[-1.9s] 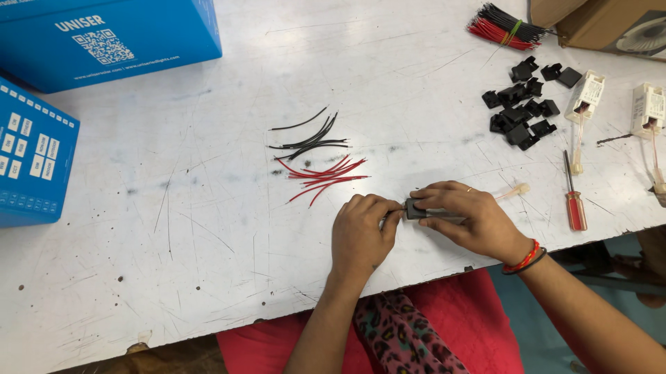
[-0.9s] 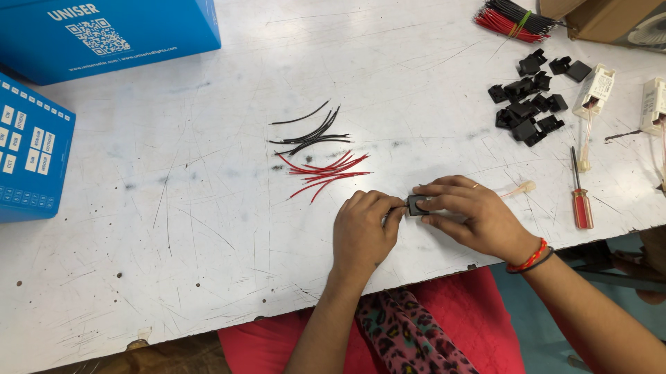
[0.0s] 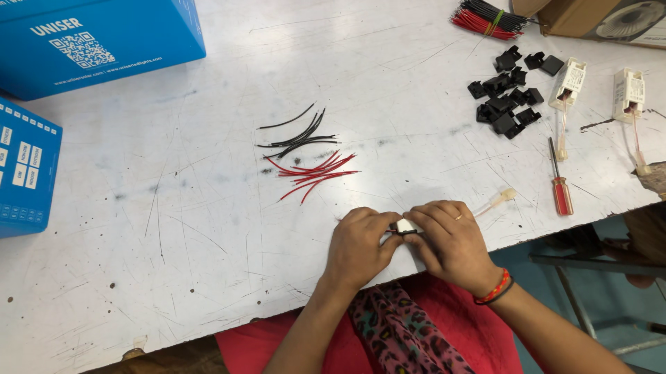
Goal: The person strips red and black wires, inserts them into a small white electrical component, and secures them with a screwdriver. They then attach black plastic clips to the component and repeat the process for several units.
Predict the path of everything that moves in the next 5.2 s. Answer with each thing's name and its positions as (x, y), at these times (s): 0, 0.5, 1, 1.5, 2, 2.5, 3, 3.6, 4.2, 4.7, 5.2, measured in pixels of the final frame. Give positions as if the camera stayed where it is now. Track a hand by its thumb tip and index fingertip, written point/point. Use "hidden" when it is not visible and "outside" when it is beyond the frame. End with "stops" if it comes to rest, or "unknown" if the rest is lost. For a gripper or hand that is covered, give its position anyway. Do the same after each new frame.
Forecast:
white LED driver: (418, 224) (411, 227) (410, 219) (413, 213) (410, 212) (412, 213) (413, 210) (410, 210) (420, 225) (423, 230) (412, 228)
black plastic clip: (406, 232) (390, 231) (389, 222) hidden hidden hidden hidden hidden hidden hidden hidden
black plastic clip: hidden hidden (520, 130) (445, 207) (422, 175) (392, 136) (434, 210) (431, 207) (440, 230) (441, 234) (435, 220)
black plastic clip: (513, 130) (513, 130) (510, 134) (505, 160) stops
left hand: (402, 239)/(397, 216) (391, 231)/(388, 213) (394, 234)/(384, 205) (430, 228)/(423, 198) (427, 225)/(418, 196) (428, 225)/(419, 197) (425, 225)/(416, 195) (425, 225)/(417, 195) (427, 239)/(428, 215) (435, 243)/(427, 220) (420, 240)/(421, 208)
right hand: (410, 237)/(409, 213) (475, 181)/(472, 164) (512, 140)/(532, 128) (445, 221)/(435, 200) (451, 207)/(456, 200) (421, 149)/(388, 145) (441, 229)/(436, 208) (440, 232)/(435, 210) (442, 243)/(446, 213) (448, 241)/(439, 215) (442, 224)/(429, 206)

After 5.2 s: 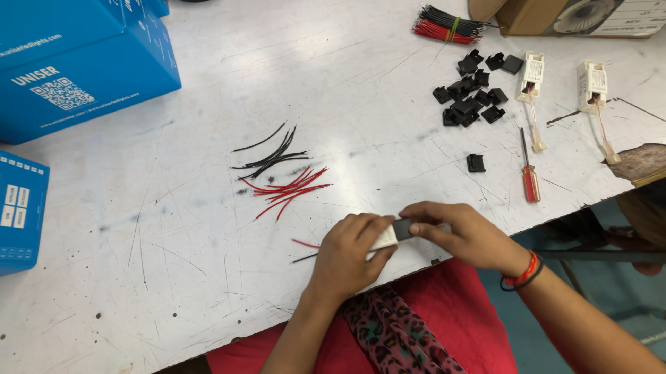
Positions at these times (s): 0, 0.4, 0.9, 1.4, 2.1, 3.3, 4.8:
white LED driver: (383, 238) (388, 247) (369, 250) (124, 242) stops
white LED driver: (531, 76) (531, 76) (531, 76) (529, 75) (388, 221) (388, 226) (383, 225)
red-handled screwdriver: (528, 170) (528, 170) (528, 170) (528, 170) (528, 170) (537, 174) (390, 210)
black plastic clip: (403, 229) (402, 238) (378, 236) (123, 227) (127, 220) stops
left hand: (394, 249)/(392, 217) (404, 257)/(397, 233) (378, 257)/(371, 237) (138, 239)/(118, 240) (374, 249)/(361, 210) (303, 191)/(298, 187) (356, 233)/(352, 229)
right hand: (415, 231)/(402, 215) (411, 261)/(412, 237) (414, 256)/(411, 231) (515, 81)/(550, 67) (499, 121)/(522, 92) (545, 192)/(568, 200) (408, 221)/(409, 187)

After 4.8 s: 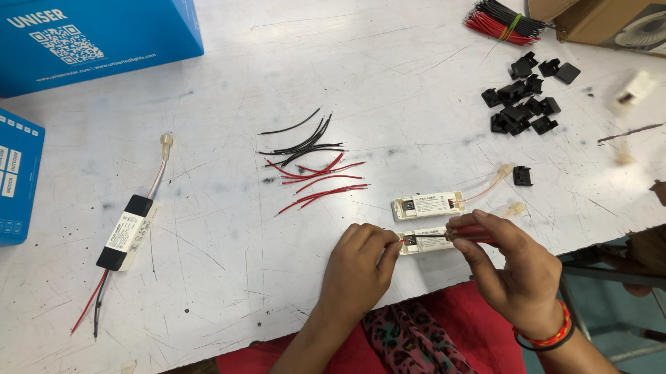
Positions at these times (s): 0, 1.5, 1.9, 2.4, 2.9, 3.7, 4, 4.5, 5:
red-handled screwdriver: (458, 233) (474, 199) (462, 200) (457, 195) (455, 191) (470, 191) (484, 199) (467, 230) (465, 231)
short red wire: hidden (360, 192) (403, 193) (403, 206) (405, 202) (377, 211) stops
short black wire: hidden hidden hidden hidden hidden hidden (335, 137) (355, 183) (379, 237)
left hand: (398, 246)/(393, 241) (356, 191)/(352, 190) (392, 199)/(387, 197) (393, 214)/(388, 214) (396, 212)/(389, 212) (318, 141)/(309, 135) (323, 136)/(318, 137) (403, 235)/(395, 230) (402, 249)/(401, 240)
right hand: (464, 242)/(480, 208) (478, 203)/(499, 171) (464, 206)/(483, 172) (459, 204)/(472, 171) (453, 200)/(463, 171) (476, 197)/(491, 155) (497, 202)/(512, 163) (474, 239)/(489, 200) (467, 241)/(481, 207)

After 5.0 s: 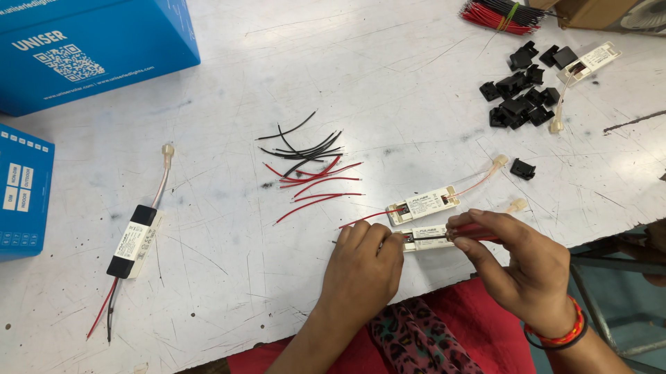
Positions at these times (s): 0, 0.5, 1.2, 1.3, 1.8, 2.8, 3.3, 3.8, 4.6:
red-handled screwdriver: (454, 233) (453, 230) (454, 228) (453, 227) (480, 227) (453, 195) (446, 192) (449, 195) (453, 192)
short black wire: hidden hidden hidden hidden hidden (330, 153) (332, 153) (392, 208) (400, 208)
left hand: (399, 249)/(398, 240) (397, 251)/(402, 244) (396, 248)/(400, 246) (398, 248)/(400, 246) (373, 215)/(370, 213) (315, 152)/(313, 153) (313, 148)/(312, 150) (379, 212)/(380, 214) (384, 220)/(387, 212)
right hand: (461, 241)/(472, 207) (457, 237)/(467, 208) (452, 236)/(459, 210) (451, 233)/(458, 207) (486, 231)/(501, 189) (448, 203)/(458, 172) (439, 200)/(445, 175) stops

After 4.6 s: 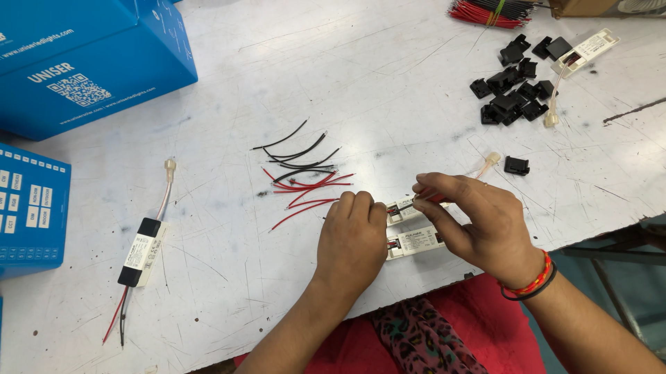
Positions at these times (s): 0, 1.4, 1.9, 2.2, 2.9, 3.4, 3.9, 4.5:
white LED driver: (417, 242) (417, 242) (417, 242) (417, 242) (417, 242) (417, 242) (425, 241) (427, 264)
red-handled screwdriver: (423, 197) (429, 197) (583, 168) (569, 168) stops
black plastic clip: (516, 165) (516, 165) (516, 165) (518, 168) (419, 302) (401, 257) (395, 252) (399, 275)
short red wire: (365, 258) (365, 258) (365, 258) (365, 258) (365, 258) (365, 258) (377, 255) (386, 245)
short black wire: (388, 212) hidden (351, 223) stops
left hand: (374, 224)/(377, 216) (379, 227)/(383, 218) (384, 257)/(381, 247) (370, 262)/(363, 251) (414, 305)/(410, 294) (390, 270)/(383, 257) (381, 253)/(378, 245) (410, 274)/(392, 251)
right hand: (422, 204)/(423, 177) (432, 198)/(436, 169) (582, 175)/(602, 166) (519, 179)/(525, 165) (428, 326)/(430, 297) (417, 272)/(408, 240) (414, 262)/(399, 242) (419, 275)/(404, 254)

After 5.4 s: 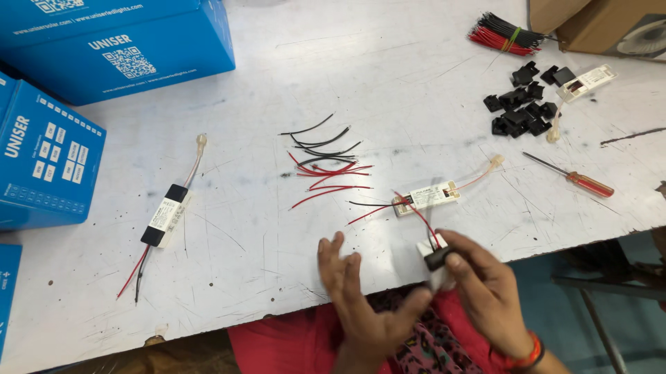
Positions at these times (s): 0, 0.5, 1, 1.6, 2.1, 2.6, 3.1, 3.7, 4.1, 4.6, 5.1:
white LED driver: (439, 265) (456, 314) (264, 257) (246, 241) (331, 249) (374, 258) (378, 258) (383, 255) (381, 250) (382, 251) (388, 262)
black plastic clip: (439, 258) (334, 245) (242, 235) (230, 218) (306, 236) (350, 253) (355, 250) (359, 245) (356, 241) (355, 239) (361, 244)
black plastic clip: hidden hidden hidden hidden (534, 147) (478, 206) (487, 204) (444, 239) (412, 253) (411, 250) (419, 256)
short red wire: (417, 212) (471, 259) (219, 210) (208, 195) (284, 227) (314, 257) (316, 255) (321, 247) (316, 245) (314, 243) (317, 255)
short black wire: (421, 220) (486, 241) (220, 196) (225, 181) (276, 220) (305, 253) (311, 249) (316, 242) (314, 239) (316, 236) (319, 251)
left hand: (427, 279)/(399, 238) (444, 323)/(432, 279) (262, 251)/(263, 238) (242, 228)/(241, 217) (320, 242)/(314, 227) (381, 271)/(365, 245) (382, 269)/(369, 237) (386, 266)/(373, 236) (381, 258)/(368, 233) (379, 257)/(368, 233) (400, 282)/(374, 232)
right hand: (444, 261)/(433, 238) (492, 252)/(466, 294) (478, 157)/(470, 153) (511, 135)/(510, 133) (554, 142)/(541, 141) (481, 207)/(479, 202) (496, 219)/(486, 192) (451, 257)/(443, 238) (424, 269)/(417, 251) (421, 265)/(416, 250) (413, 280)/(423, 253)

